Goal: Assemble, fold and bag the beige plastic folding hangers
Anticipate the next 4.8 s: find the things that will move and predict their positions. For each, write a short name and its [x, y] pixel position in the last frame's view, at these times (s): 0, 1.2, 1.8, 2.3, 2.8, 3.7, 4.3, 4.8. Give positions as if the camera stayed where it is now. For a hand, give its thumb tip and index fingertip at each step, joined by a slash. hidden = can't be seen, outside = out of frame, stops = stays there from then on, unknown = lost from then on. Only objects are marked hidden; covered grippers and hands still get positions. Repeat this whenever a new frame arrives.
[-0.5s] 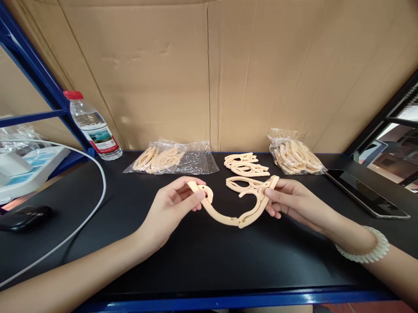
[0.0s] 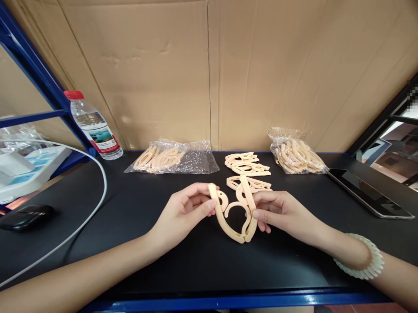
beige plastic folding hanger: [236, 216] [235, 213] [233, 213] [235, 218] [235, 215] [249, 184] [250, 175] [251, 164]
beige plastic folding hanger: [250, 183] [250, 183] [250, 183] [250, 183] [250, 183] [252, 183] [253, 183] [255, 170]
left hand: [219, 202]/[219, 195] [229, 214]/[239, 209] [228, 214]/[232, 218] [228, 215]/[234, 222] [230, 209]/[235, 204] [233, 188]/[238, 184] [235, 182]/[236, 177] [239, 168]/[239, 166]
right hand: [249, 213]/[248, 216] [237, 225]/[240, 222] [240, 219]/[235, 222] [236, 234]/[239, 208] [252, 200]/[248, 201] [258, 192]/[257, 181] [262, 185]/[255, 171] [259, 176]/[253, 164]

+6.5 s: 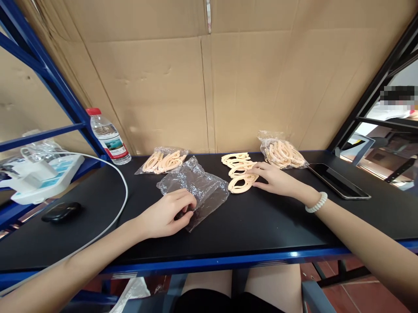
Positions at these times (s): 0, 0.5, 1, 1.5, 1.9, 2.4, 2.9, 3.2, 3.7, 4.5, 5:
beige plastic folding hanger: [244, 183] [257, 193] [273, 210] [278, 199] [261, 198] [214, 208] [214, 212] [215, 212] [213, 210] [252, 203] [229, 202]
clear plastic bag: [194, 190] [204, 192] [211, 194] [213, 194] [209, 186] stops
left hand: [188, 211]/[192, 214] [197, 214]/[204, 210] [206, 211]/[212, 209] [206, 210]/[211, 205] [210, 201]/[213, 195] [215, 201]/[216, 196] [215, 203]/[218, 199] [218, 204]/[220, 202] [215, 201]/[218, 200] [207, 206]/[204, 195] [204, 199]/[205, 205]
right hand: [254, 183]/[243, 174] [267, 195]/[265, 189] [287, 215]/[277, 205] [296, 204]/[293, 197] [283, 203]/[280, 192] [230, 208]/[225, 199] [232, 207]/[228, 201] [235, 207]/[232, 201] [235, 216]/[229, 201] [274, 220]/[274, 205] [245, 211]/[240, 207]

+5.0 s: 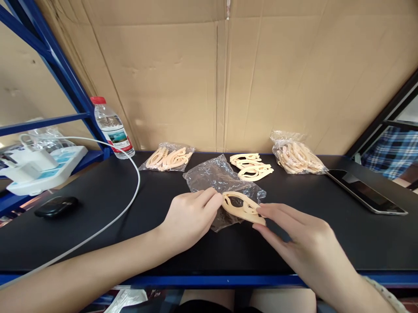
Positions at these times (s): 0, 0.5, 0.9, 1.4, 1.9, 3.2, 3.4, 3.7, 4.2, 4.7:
beige plastic folding hanger: [244, 209] [219, 193] [210, 197] [215, 200] [215, 197] [210, 184] [209, 183] [214, 184] stops
clear plastic bag: [222, 187] [222, 186] [215, 185] [226, 190] [226, 190] [231, 194] [230, 192] [238, 197] stops
left hand: [214, 202]/[215, 209] [216, 207]/[217, 211] [229, 241]/[230, 235] [242, 274]/[232, 239] [241, 282]/[233, 237] [236, 303]/[238, 245] [237, 296]/[239, 244] [235, 290]/[242, 245] [235, 287]/[244, 249] [233, 286]/[244, 250]
right hand: [264, 220]/[257, 215] [232, 212]/[231, 210] [229, 214]/[217, 210] [233, 220]/[225, 224] [228, 214]/[226, 216] [223, 207]/[214, 203] [231, 210]/[213, 200] [261, 166]/[248, 158] [267, 175]/[259, 167] [270, 179]/[267, 175]

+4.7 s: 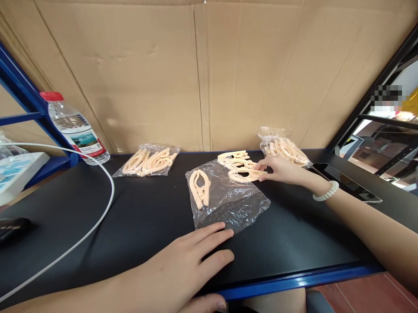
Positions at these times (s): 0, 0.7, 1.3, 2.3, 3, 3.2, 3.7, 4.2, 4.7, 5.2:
beige plastic folding hanger: [247, 174] [251, 174] [253, 174] [277, 241] [235, 203] [230, 198] [232, 198] [231, 200] [229, 199] [225, 190]
clear plastic bag: [226, 197] [226, 197] [226, 197] [226, 197] [230, 208] stops
left hand: [221, 306]/[233, 261] [222, 309]/[234, 262] [221, 307]/[233, 261] outside/[256, 275] outside/[270, 267] outside/[269, 267] outside/[269, 270] outside/[270, 269] outside/[270, 262] outside/[269, 268]
right hand: [258, 178]/[255, 174] [263, 173]/[260, 174] [262, 170]/[260, 170] [297, 239]/[302, 233] [254, 218]/[247, 210] [252, 213]/[249, 211] [259, 214]/[250, 211] [253, 230]/[240, 225] [269, 254]/[240, 231] [258, 228]/[233, 208]

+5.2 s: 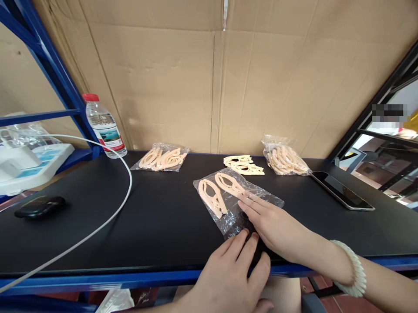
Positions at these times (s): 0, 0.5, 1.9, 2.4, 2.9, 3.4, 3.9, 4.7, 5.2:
beige plastic folding hanger: [213, 197] [215, 206] [219, 206] [219, 206] [219, 206] [219, 206] [219, 206] [218, 210] [226, 214]
beige plastic folding hanger: [232, 185] [224, 186] [229, 184] [229, 184] [229, 184] [229, 184] [227, 185] [225, 186] [227, 193]
beige plastic folding hanger: [248, 170] [248, 170] [253, 174] [254, 174] [255, 172] [238, 169] [228, 181] [271, 202] [230, 187]
clear plastic bag: [235, 202] [233, 207] [241, 208] [241, 208] [241, 208] [241, 208] [241, 208] [237, 206] [239, 204]
left hand: [273, 303]/[267, 254] outside/[294, 271] [225, 191]/[225, 186] [207, 184]/[204, 180] [208, 182]/[203, 179] [217, 175]/[213, 166] [217, 177]/[217, 175] [213, 193]/[217, 182] [206, 189]/[208, 179]
right hand: [259, 221]/[237, 203] [258, 203]/[234, 198] [261, 174]/[258, 175] [262, 182]/[261, 181] [262, 175]/[261, 175] [252, 171]/[244, 164] [247, 175]/[238, 174] [284, 202]/[283, 199] [247, 189]/[246, 186]

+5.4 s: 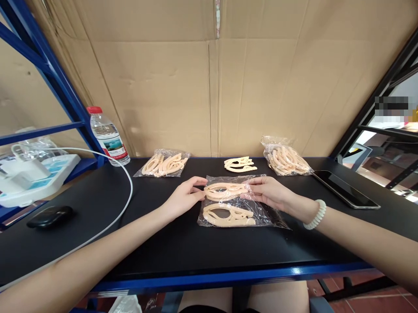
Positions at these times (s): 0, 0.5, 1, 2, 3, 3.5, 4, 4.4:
beige plastic folding hanger: [240, 167] [240, 167] [240, 167] [240, 166] [241, 168] [242, 169] [258, 164] [290, 195]
left hand: [207, 194]/[209, 185] [218, 203]/[226, 187] [220, 205]/[226, 187] [214, 195]/[221, 180] [215, 198]/[223, 183] [216, 198]/[224, 183] [213, 193]/[217, 179] [196, 184]/[196, 175]
right hand: [243, 189]/[243, 185] [263, 173]/[261, 171] [244, 176]/[237, 181] [246, 163]/[238, 155] [248, 172]/[249, 168] [247, 169]/[250, 169] [271, 164]/[264, 162] [305, 193]/[300, 191]

